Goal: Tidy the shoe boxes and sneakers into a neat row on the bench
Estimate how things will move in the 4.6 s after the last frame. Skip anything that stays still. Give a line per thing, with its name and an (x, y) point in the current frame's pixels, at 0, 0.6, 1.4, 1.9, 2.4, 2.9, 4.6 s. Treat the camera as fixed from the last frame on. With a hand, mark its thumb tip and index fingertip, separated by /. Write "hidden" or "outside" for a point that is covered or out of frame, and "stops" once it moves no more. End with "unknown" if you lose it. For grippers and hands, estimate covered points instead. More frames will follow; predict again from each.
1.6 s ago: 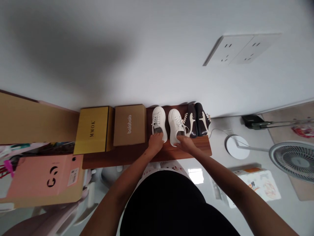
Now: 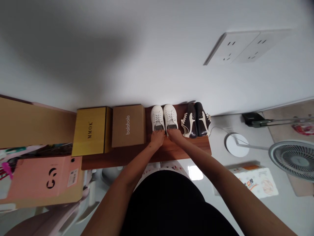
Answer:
yellow shoe box: (92, 130) (92, 130) (92, 130) (92, 130) (92, 130) (92, 130) (76, 137)
brown shoe box: (129, 125) (129, 125) (129, 125) (129, 125) (129, 125) (129, 125) (131, 131)
left hand: (163, 136)/(164, 135) (189, 140)/(186, 133) (194, 138)/(192, 135) (192, 132)/(193, 131) (192, 131)/(193, 131) (192, 132)/(192, 132) (72, 158)/(68, 156)
right hand: (169, 136)/(168, 135) (201, 132)/(205, 129) (200, 134)/(205, 134) (197, 133)/(199, 132) (196, 132)/(198, 131) (196, 132)/(197, 131) (126, 150)/(140, 147)

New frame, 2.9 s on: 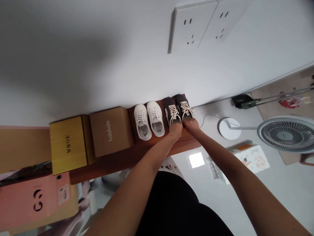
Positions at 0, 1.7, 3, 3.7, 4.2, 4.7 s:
yellow shoe box: (71, 144) (51, 155) (72, 150) stops
brown shoe box: (111, 131) (113, 138) (108, 131) stops
white sneaker: (156, 119) (156, 119) (155, 117) (158, 123) stops
black sneaker with cream laces: (184, 108) (185, 111) (185, 111) (185, 111) (185, 109) (188, 114)
left hand: (179, 127)/(179, 126) (51, 179)/(47, 177) (152, 128)/(152, 129) (141, 131)/(139, 129) (180, 128)/(181, 127) (176, 134)/(173, 128)
right hand: (184, 126)/(185, 124) (109, 160)/(125, 152) (154, 132)/(155, 133) (165, 136)/(165, 137) (187, 123)/(186, 122) (196, 124)/(195, 126)

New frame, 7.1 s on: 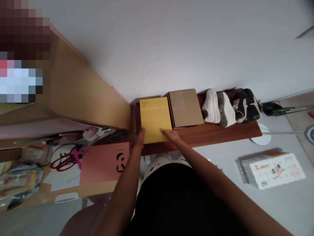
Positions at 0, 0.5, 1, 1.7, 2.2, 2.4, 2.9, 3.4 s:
right hand: (161, 130)/(163, 128) (161, 136)/(161, 134) (160, 137)/(162, 129) (165, 140)/(169, 127) (175, 138)/(173, 128) (171, 135)/(171, 125) (166, 130)/(162, 126) (165, 127)/(163, 125)

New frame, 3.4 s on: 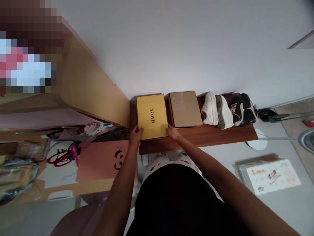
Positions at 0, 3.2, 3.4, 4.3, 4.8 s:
brown shoe box: (185, 109) (187, 107) (189, 107) (191, 108) (186, 110)
left hand: (144, 127)/(139, 123) (187, 120)/(178, 114) (179, 118)/(176, 115) (179, 120)/(175, 118) (174, 120)/(171, 118)
right hand: (165, 127)/(163, 125) (195, 116)/(189, 115) (197, 116)/(194, 111) (208, 116)/(202, 112) (198, 117)/(194, 117)

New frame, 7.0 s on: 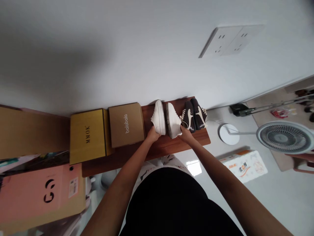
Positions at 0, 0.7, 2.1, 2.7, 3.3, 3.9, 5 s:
white sneaker: (173, 121) (172, 121) (168, 114) (168, 114) (168, 117) stops
black sneaker with cream laces: (188, 117) (188, 117) (188, 117) (188, 117) (187, 117) (186, 113) (182, 110)
black sneaker with cream laces: (199, 114) (199, 114) (199, 114) (199, 114) (198, 114) (199, 111) (193, 109)
left hand: (161, 136)/(157, 128) (160, 133)/(158, 131) (162, 129)/(163, 128) (164, 131)/(163, 128) (187, 135)/(185, 131) (190, 130)/(189, 128) (188, 122)/(187, 123)
right hand: (178, 137)/(177, 129) (173, 136)/(178, 133) (168, 128)/(167, 128) (170, 132)/(169, 131) (200, 128)/(202, 125) (198, 127)/(199, 124) (194, 122)/(193, 122)

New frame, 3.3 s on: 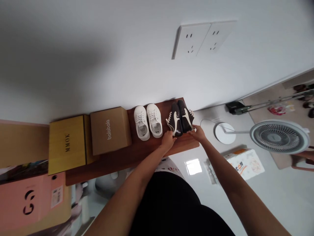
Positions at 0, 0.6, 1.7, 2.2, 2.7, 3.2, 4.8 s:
yellow shoe box: (70, 143) (70, 143) (70, 143) (70, 143) (70, 143) (69, 143) (77, 145)
black sneaker with cream laces: (175, 120) (172, 116) (170, 113) stops
black sneaker with cream laces: (186, 116) (187, 113) (181, 111) stops
left hand: (175, 139)/(173, 135) (177, 134)/(177, 132) (175, 126)/(175, 126) (176, 127)/(176, 126) (144, 153)/(148, 150) (63, 167)/(65, 167) (132, 160)/(134, 151)
right hand: (189, 131)/(191, 128) (186, 130)/(188, 127) (183, 125)/(182, 125) (183, 124)/(181, 124) (163, 143)/(163, 139) (118, 146)/(121, 147) (152, 145)/(153, 140)

